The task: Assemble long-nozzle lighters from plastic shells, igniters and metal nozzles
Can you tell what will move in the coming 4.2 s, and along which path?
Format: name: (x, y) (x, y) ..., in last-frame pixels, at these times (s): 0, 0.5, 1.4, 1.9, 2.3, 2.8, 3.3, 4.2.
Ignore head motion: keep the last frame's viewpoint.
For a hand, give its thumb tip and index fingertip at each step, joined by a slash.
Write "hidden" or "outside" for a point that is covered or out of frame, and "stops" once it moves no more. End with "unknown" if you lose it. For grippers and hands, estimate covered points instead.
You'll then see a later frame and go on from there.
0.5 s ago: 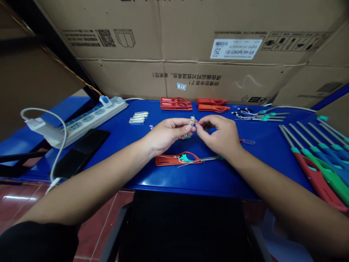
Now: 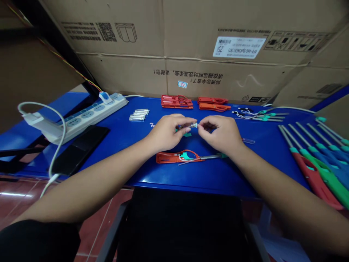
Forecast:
small silvery gas cylinder: (189, 127) (191, 129) (192, 130) (171, 145) (169, 159) stops
tiny pink plastic ring: (197, 125) (199, 126) (198, 130) (178, 144) hidden hidden hidden hidden
left hand: (191, 129)/(199, 123) (193, 131)/(201, 125) (187, 129)/(198, 129) (168, 147)/(178, 138) (166, 163)/(175, 154) stops
right hand: (200, 128)/(199, 130) (203, 125)/(200, 126) (202, 129)/(200, 132) (191, 156)/(189, 154) (185, 162)/(185, 161) (184, 159)/(183, 160) stops

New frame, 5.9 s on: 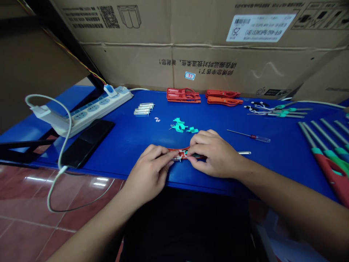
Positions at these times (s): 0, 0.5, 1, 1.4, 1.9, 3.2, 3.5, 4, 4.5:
left hand: (171, 161)/(181, 152) (172, 161)/(182, 151) (172, 162)/(181, 151) (172, 162)/(181, 151) (172, 162)/(182, 151) (174, 158)/(181, 151) (174, 155)/(180, 146) (172, 150)/(173, 151) (165, 147)/(167, 144)
right hand: (191, 156)/(190, 158) (190, 156)/(189, 158) (190, 157)/(189, 158) (190, 155)/(189, 157) (189, 156)/(188, 158) (201, 159)/(197, 147) (201, 159)/(198, 150) (200, 159)/(196, 150) (210, 160)/(204, 153)

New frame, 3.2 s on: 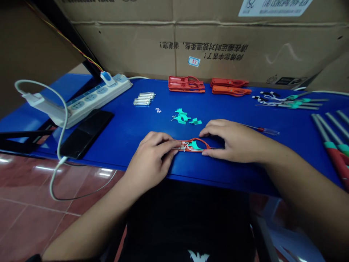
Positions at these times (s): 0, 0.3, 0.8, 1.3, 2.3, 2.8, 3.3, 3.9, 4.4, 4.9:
left hand: (176, 150)/(184, 143) (176, 147)/(182, 137) (173, 142)/(175, 143) (166, 139)/(169, 135) (191, 150)/(194, 150) (191, 150)/(195, 151) (192, 152)/(195, 150) (190, 151)/(194, 150) (190, 151)/(193, 150) (188, 152)/(189, 145)
right hand: (204, 152)/(200, 139) (204, 152)/(201, 143) (204, 151)/(199, 142) (215, 152)/(207, 145) (210, 155)/(204, 154) (210, 153)/(204, 154) (210, 149)/(205, 151) (203, 153)/(201, 155) stops

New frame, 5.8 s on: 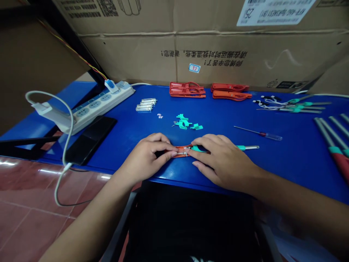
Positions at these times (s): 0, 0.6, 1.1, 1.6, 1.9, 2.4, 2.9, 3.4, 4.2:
red lighter body with green trigger and metal nozzle: (202, 150) (208, 151) (209, 150) (209, 151) (208, 150) (208, 151) (208, 150) (204, 149) (201, 150)
left hand: (176, 152)/(180, 152) (206, 154)/(210, 149) (208, 155)/(216, 153) (209, 154)/(215, 152) (208, 155)/(212, 151) (207, 156)/(212, 152) (194, 148)/(196, 145) (190, 155)/(196, 154) (191, 157)/(195, 158)
right hand: (196, 162)/(187, 153) (227, 149)/(217, 143) (224, 151)/(214, 150) (221, 149)/(217, 151) (222, 150)/(220, 151) (220, 152)/(220, 153) (222, 153)/(219, 151) (212, 159)/(206, 157) (205, 161)/(201, 160)

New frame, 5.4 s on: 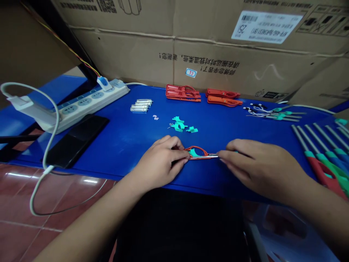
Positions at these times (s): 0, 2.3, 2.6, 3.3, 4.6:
small screwdriver with clear and red handle: (219, 157) (221, 160) (227, 153) (238, 138) (248, 146)
left hand: (187, 159)/(192, 159) (187, 161)/(194, 160) (187, 161)/(194, 159) (187, 161)/(193, 158) (173, 153)/(175, 153)
right hand: (228, 158)/(221, 155) (229, 161)/(236, 169) unknown

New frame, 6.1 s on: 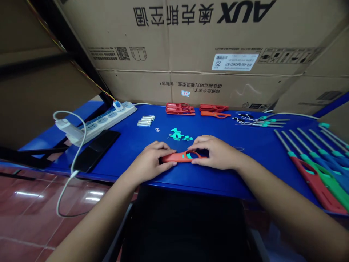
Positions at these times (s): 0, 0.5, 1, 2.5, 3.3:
red lighter body with green trigger and metal nozzle: (196, 156) (197, 157) (195, 156) (198, 176) (201, 175)
orange-red lighter cover shell: (182, 156) (183, 156) (182, 155) (185, 175) (190, 172)
left hand: (176, 163)/(178, 152) (176, 164)/(177, 151) (175, 163)/(179, 149) (174, 187)/(177, 169) (195, 176)/(187, 171)
right hand: (192, 162)/(185, 151) (194, 161)/(186, 152) (196, 159)/(187, 152) (208, 179)/(202, 175) (226, 180)/(221, 172)

